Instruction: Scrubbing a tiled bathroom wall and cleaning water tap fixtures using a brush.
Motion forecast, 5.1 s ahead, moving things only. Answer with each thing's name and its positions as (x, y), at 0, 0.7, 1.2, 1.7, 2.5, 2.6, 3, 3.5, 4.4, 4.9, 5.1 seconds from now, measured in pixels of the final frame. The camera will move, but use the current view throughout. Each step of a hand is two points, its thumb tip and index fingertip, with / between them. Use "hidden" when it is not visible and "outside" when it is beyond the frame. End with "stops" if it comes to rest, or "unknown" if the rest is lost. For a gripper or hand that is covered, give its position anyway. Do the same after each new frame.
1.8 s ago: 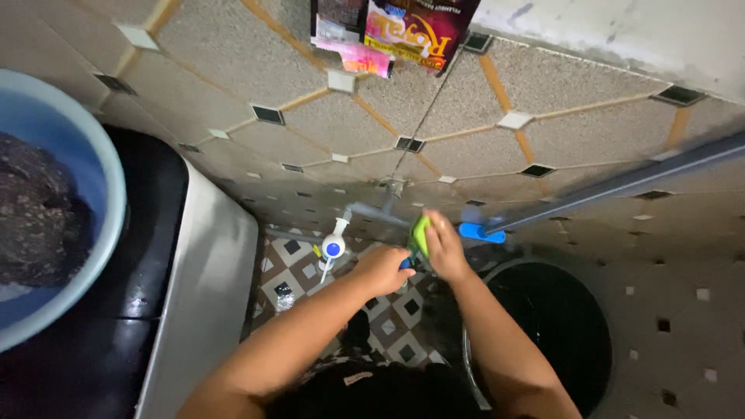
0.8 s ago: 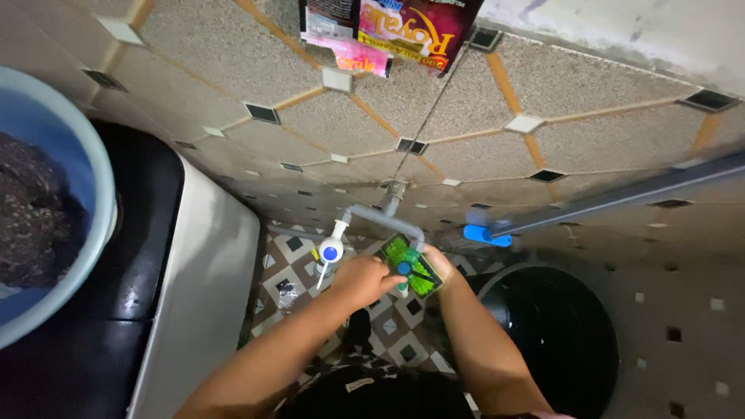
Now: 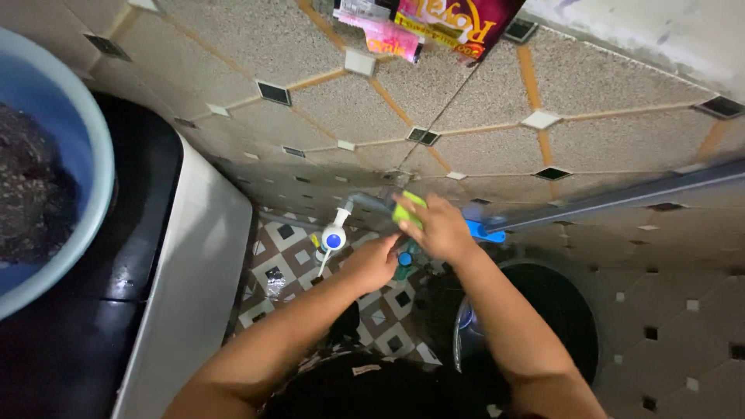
green scrub brush: (410, 213) (351, 220) (371, 230) (377, 243) (373, 243) (374, 212) (359, 210) (378, 207) (387, 250) (413, 210) (411, 198)
left hand: (394, 257)/(394, 238) (330, 235)/(331, 220) (353, 238)/(352, 226) (354, 238)/(353, 228) (358, 244)/(351, 230) (361, 247)/(354, 240) (367, 251)/(371, 245) (343, 252)/(347, 236) (364, 241)/(368, 235) (349, 217)/(349, 205) (342, 217)/(344, 207)
right hand: (400, 225)/(399, 202) (321, 195)/(327, 183) (361, 197)/(365, 187) (363, 220)/(368, 197) (376, 207)/(386, 197) (363, 196)/(377, 180) (357, 232)/(344, 198) (370, 222)/(371, 199) (398, 219)/(404, 229) (377, 226)/(380, 216) (377, 219)/(386, 214)

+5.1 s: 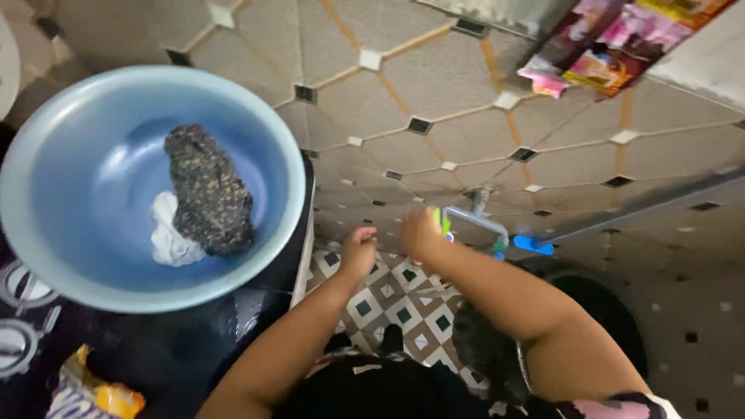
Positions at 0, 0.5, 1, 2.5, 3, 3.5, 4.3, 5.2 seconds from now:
green scrub brush: (440, 221) (415, 248) (458, 233) (480, 231) (495, 243) (431, 275) (431, 273) (390, 288)
left hand: (375, 238)/(375, 230) (371, 235)/(372, 226) (427, 245)/(435, 236) (444, 248)/(444, 234) (441, 243)/(441, 229) (415, 259)/(413, 261) (415, 261)/(413, 268) (400, 261)/(383, 279)
right hand: (408, 240)/(415, 236) (425, 249)/(422, 245) (453, 217)/(455, 207) (466, 243)/(473, 223) (478, 250)/(486, 232) (449, 245)/(440, 262) (441, 239)/(431, 248) (392, 282)/(388, 282)

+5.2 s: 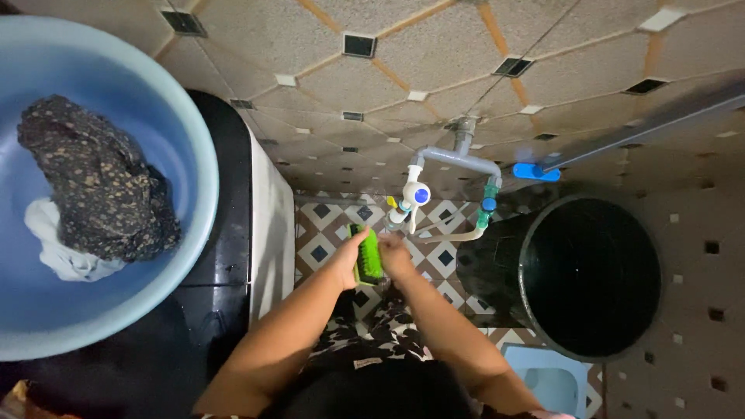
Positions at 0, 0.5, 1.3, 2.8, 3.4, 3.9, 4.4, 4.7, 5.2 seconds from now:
green scrub brush: (368, 255) (384, 236) (377, 227) (401, 233) (400, 244) (388, 251) (393, 259) (387, 267) (394, 253)
black tap lever with blue cap: (489, 205) (489, 205) (489, 205) (489, 205) (489, 205) (489, 205) (489, 205) (489, 205) (458, 212)
left hand: (373, 227)/(363, 243) (362, 208)/(357, 209) (382, 191)/(382, 207) (383, 218)/(380, 229) (404, 224)/(399, 221) (402, 224)/(396, 219) (392, 241)/(367, 247) (407, 278)/(382, 259) (410, 259)/(397, 256)
right hand: (377, 242)/(375, 240) (405, 217)/(398, 210) (399, 229)/(399, 217) (422, 226)/(407, 229) (428, 210)/(419, 217) (415, 219)/(396, 232) (417, 230)/(405, 239) (404, 240)/(406, 234) (456, 214)/(473, 207)

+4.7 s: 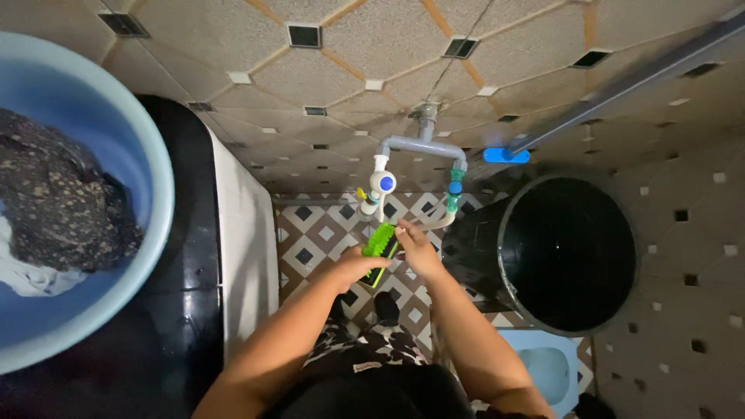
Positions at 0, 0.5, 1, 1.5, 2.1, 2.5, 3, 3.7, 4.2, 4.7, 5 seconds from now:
green scrub brush: (378, 254) (384, 239) (384, 240) (383, 237) (370, 252) (313, 240) (353, 250) (322, 252) (382, 233) (430, 209) (460, 253)
white water hose: (431, 226) (431, 226) (431, 226) (431, 226) (414, 226) (380, 253) (390, 274) (397, 251) (455, 281) (452, 298) (448, 225)
black tap lever with blue cap: (455, 187) (445, 192) (434, 191) (429, 187) (417, 194) stops
left hand: (398, 261)/(372, 248) (400, 243)/(388, 243) (400, 240)/(390, 243) (395, 238)/(387, 241) (385, 261)/(371, 249) (317, 229)/(321, 236) (352, 241)/(367, 249) (326, 243)/(329, 253) (406, 241)/(385, 228) (445, 225)/(441, 204) (472, 279)/(459, 240)
right hand: (393, 226)/(395, 220) (441, 194)/(457, 186) (428, 192)/(439, 193) (425, 190)/(431, 188) (400, 218)/(393, 223) (391, 232)/(379, 236) (383, 256)/(388, 273) (540, 172)/(531, 175) (502, 193)/(480, 204) (449, 243)/(441, 256) (456, 165)/(455, 168)

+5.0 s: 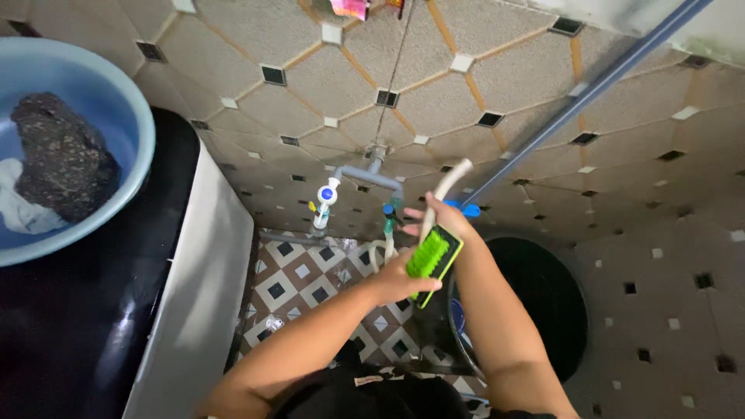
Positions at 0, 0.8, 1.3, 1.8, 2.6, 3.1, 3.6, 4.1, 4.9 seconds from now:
green scrub brush: (432, 264) (367, 201) (367, 203) (368, 188) (360, 175) (331, 152) (325, 154) (318, 151) (298, 162)
white water hose: (424, 229) (412, 246) (400, 234) (429, 270) (418, 270) (400, 258) (396, 250) (398, 245) (389, 250)
left hand: (441, 285)/(431, 256) (377, 203)/(376, 203) (382, 202)/(379, 202) (379, 171)/(362, 180) (358, 149)/(359, 160) (336, 136)/(309, 116) (336, 129)/(322, 118) (325, 136)/(306, 118) (317, 159)/(313, 139)
right hand: (431, 193)/(430, 200) (390, 212)/(401, 212) (389, 207)/(391, 219) (415, 217)/(405, 204) (390, 208)/(380, 194) (364, 183)/(348, 163) (355, 168)/(355, 162) (369, 178)/(370, 177) (338, 179)/(336, 176)

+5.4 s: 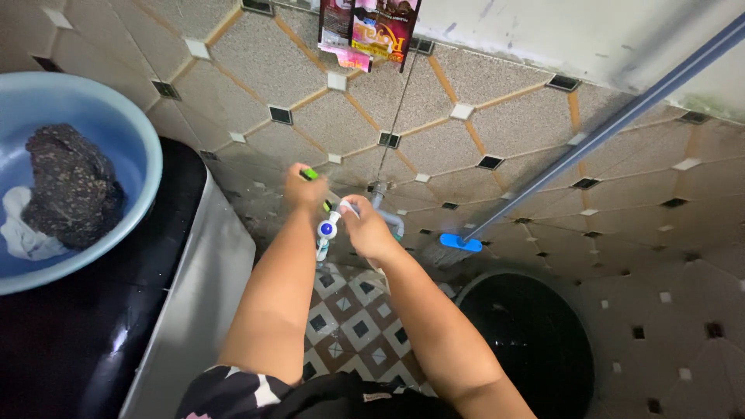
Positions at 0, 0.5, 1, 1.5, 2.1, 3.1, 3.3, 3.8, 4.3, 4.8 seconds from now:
green scrub brush: (314, 186) (321, 193) (353, 207) (345, 221) (323, 228) outside outside outside outside outside
white water hose: (377, 271) (381, 271) (418, 289) (416, 295) (377, 294) (194, 252) (174, 257) (181, 249) (336, 275) (321, 314)
left hand: (321, 178)/(310, 170) (329, 193)/(320, 178) (368, 207)/(358, 186) (355, 219)/(347, 198) (337, 213)/(322, 194) (91, 201)/(71, 207) (78, 188)/(42, 191) (119, 209)/(105, 200) (243, 249)/(241, 235) (295, 250)/(298, 243)
right hand: (342, 209)/(341, 206) (353, 210)/(353, 210) (416, 227)/(416, 227) (416, 240)/(417, 239) (374, 229)/(374, 224) (183, 189)/(184, 197) (139, 196)/(150, 201) (172, 189)/(175, 194) (311, 218)/(313, 213) (329, 254)/(326, 251)

